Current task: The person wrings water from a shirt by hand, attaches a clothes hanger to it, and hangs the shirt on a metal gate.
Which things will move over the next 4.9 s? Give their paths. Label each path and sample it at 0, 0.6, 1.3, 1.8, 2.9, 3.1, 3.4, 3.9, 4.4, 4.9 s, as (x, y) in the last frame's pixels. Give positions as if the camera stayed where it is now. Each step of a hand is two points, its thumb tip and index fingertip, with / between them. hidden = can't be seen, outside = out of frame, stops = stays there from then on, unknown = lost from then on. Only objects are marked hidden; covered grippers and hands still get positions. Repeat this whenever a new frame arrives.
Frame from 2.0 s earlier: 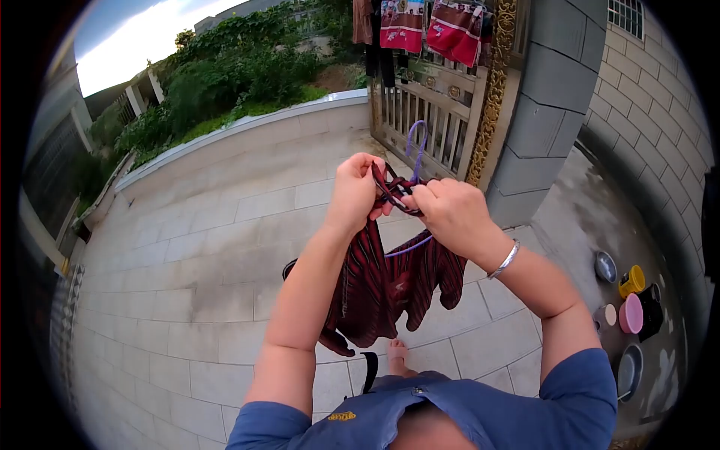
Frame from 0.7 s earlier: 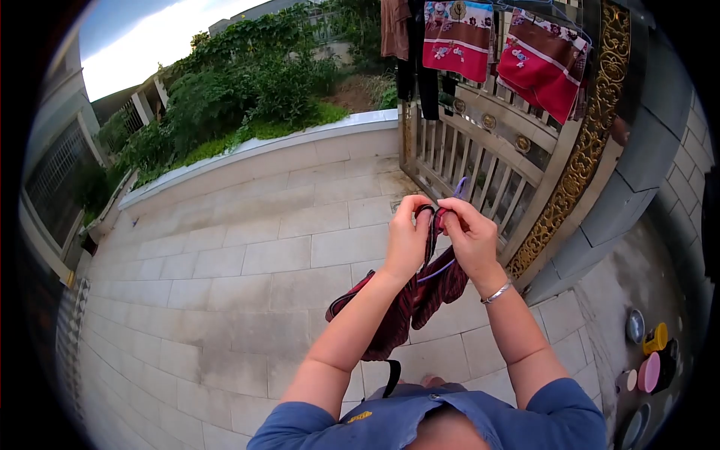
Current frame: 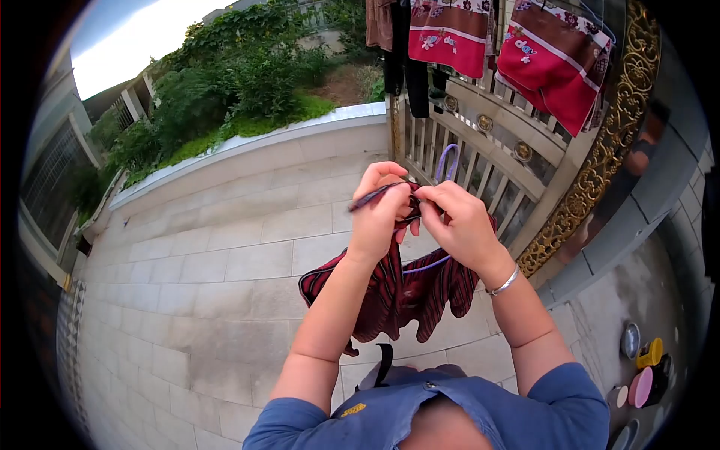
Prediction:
red and black striped shirt: (396, 287) (422, 194) (438, 140) (440, 139) (439, 143) (438, 140) (433, 138) (434, 140) (432, 144) (423, 146)
purple clothes hanger: (434, 208) (455, 143) (458, 109) (462, 104) (465, 112) (463, 108) (459, 102) (461, 110) stops
left hand: (405, 189)/(402, 175) (436, 123)/(444, 127) (442, 116)/(447, 109) (455, 111)/(454, 105) (457, 106)/(459, 105) (452, 93)/(458, 102) (453, 101)/(460, 102) (456, 107)/(464, 108) (449, 109)/(458, 108) (451, 111)/(460, 110)
right hand: (425, 206)/(426, 193) (452, 143)/(458, 138) (454, 110)/(457, 109) (458, 104)/(461, 105) (469, 114)/(464, 106) (465, 110)/(461, 100) (462, 106)/(457, 95) (463, 112)/(459, 103) (461, 114)/(456, 105) (459, 117)/(455, 108)

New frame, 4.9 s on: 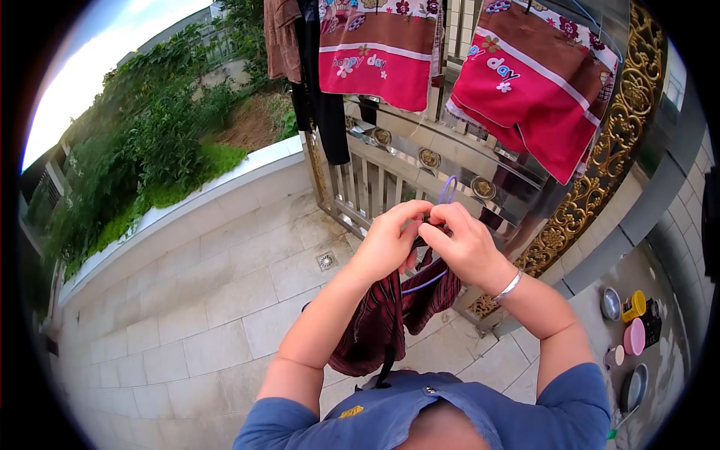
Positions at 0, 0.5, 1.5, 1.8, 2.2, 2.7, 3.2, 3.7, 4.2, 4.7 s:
red and black striped shirt: (385, 309) (388, 304) (405, 318) (413, 314) (417, 299) (401, 292) (388, 282) (399, 288) (388, 295) (397, 297)
purple clothes hanger: (433, 225) (431, 227) (455, 241) (455, 236) (454, 237) (437, 223) (404, 217) (417, 228) (424, 247) (426, 250)
left hand: (417, 224)/(432, 220) (410, 227)/(421, 216) (437, 233)/(442, 227) (434, 218)/(439, 213) (429, 206)/(439, 201) (407, 187)/(415, 178) (370, 212)/(378, 196) (388, 231)/(398, 210) (401, 239)/(407, 234) (405, 245)/(402, 244)
right hand: (435, 241)/(429, 230) (435, 246)/(426, 235) (454, 255)/(451, 240) (460, 256)/(455, 241) (455, 269)/(454, 260) (453, 230)/(461, 220) (438, 223)/(442, 220) (437, 239)/(444, 219) (415, 226)/(412, 238) (428, 191)/(435, 209)

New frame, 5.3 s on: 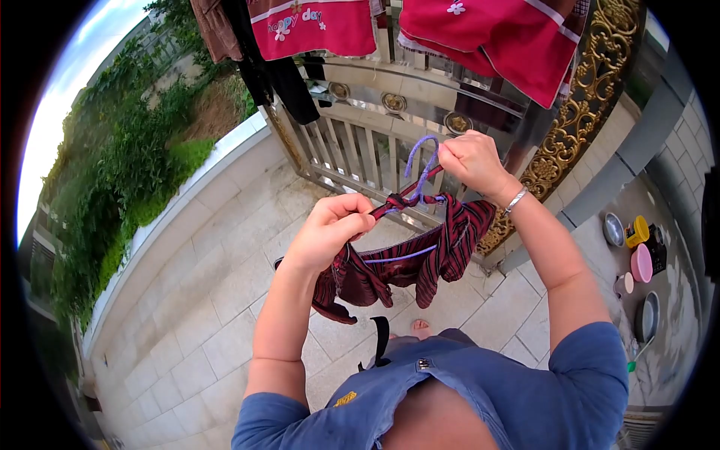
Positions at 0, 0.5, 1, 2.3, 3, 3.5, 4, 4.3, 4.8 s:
red and black striped shirt: (391, 268) (385, 252) (421, 152) (309, 90) (283, 89) (287, 66) (287, 65) (297, 70) (334, 78)
purple clothes hanger: (413, 207) (390, 172) (399, 66) (315, 45) (283, 45) (280, 35) (292, 33) (297, 39) (345, 25)
pink and brown towel on blue hanger: (493, 36) (493, 36) outside outside outside outside outside outside outside
left hand: (370, 220)/(372, 225) (350, 173)/(345, 173) (368, 68)/(353, 57) (294, 44)/(284, 42) (264, 44)/(255, 44) (262, 38)/(254, 38) (276, 35)/(269, 36) (280, 38)/(272, 39) (317, 17)/(309, 16)
right hand: (438, 149)/(451, 160) (528, 64)/(536, 68) outside outside unknown

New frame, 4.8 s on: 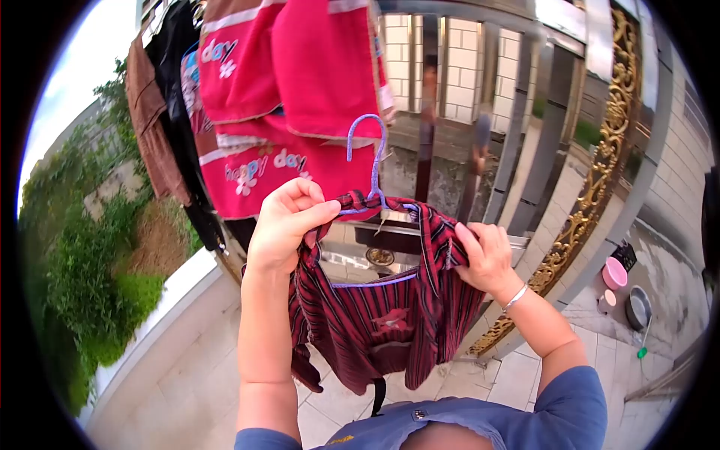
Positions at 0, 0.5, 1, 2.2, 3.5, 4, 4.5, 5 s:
red and black striped shirt: (380, 309) (514, 215) (540, 146) (521, 173) (487, 215) (523, 234) (522, 213) (532, 182)
purple clothes hanger: (375, 211) (578, 57) (582, 15) hidden hidden hidden hidden (617, 61)
left hand: (336, 204)/(321, 201) (472, 76)/(463, 59) (445, 72)/(422, 72) (400, 144)/(392, 132) (395, 322)/(394, 323) (546, 309)/(545, 311) (559, 327)/(555, 320) (547, 221)/(541, 214)
right hand: (459, 256)/(457, 223) (606, 130)/(599, 97) (615, 56)/(611, 43) (616, 119)/(622, 107) (571, 290)/(558, 290) (590, 303)/(581, 305) (592, 303)/(583, 303) (614, 294)/(604, 297)

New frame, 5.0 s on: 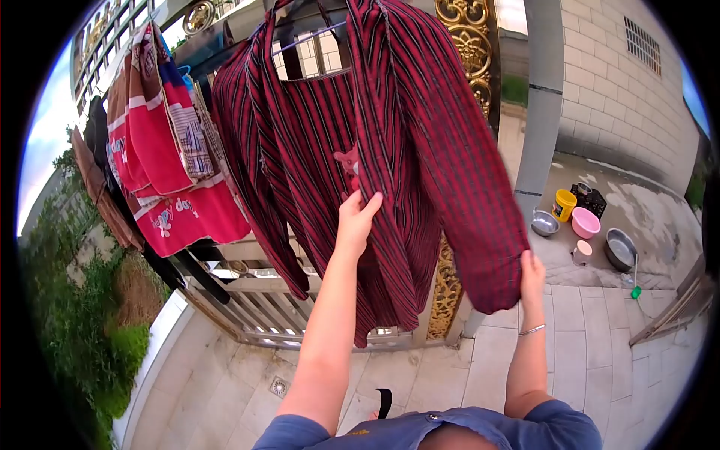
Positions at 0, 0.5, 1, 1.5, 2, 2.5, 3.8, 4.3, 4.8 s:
red and black striped shirt: (360, 163) (340, 161) (355, 135) (357, 148) (307, 146) (297, 153) (359, 208) (349, 221) (345, 213)
left hand: (378, 196)/(377, 190) (360, 153)/(353, 130) (349, 25)/(338, 26) (332, 51)/(321, 37) (206, 92)/(198, 88) (205, 76)/(211, 77) (277, 295)/(279, 295) (275, 306)/(282, 305) (268, 317)/(274, 317)
right hand: (526, 251)/(514, 257) (468, 77)/(459, 78) (449, 30)/(445, 44) (449, 48)/(452, 59) (387, 37)/(395, 34) (293, 27)/(296, 42) (381, 264)/(397, 270) (393, 265)/(399, 269) (448, 232)/(462, 221)

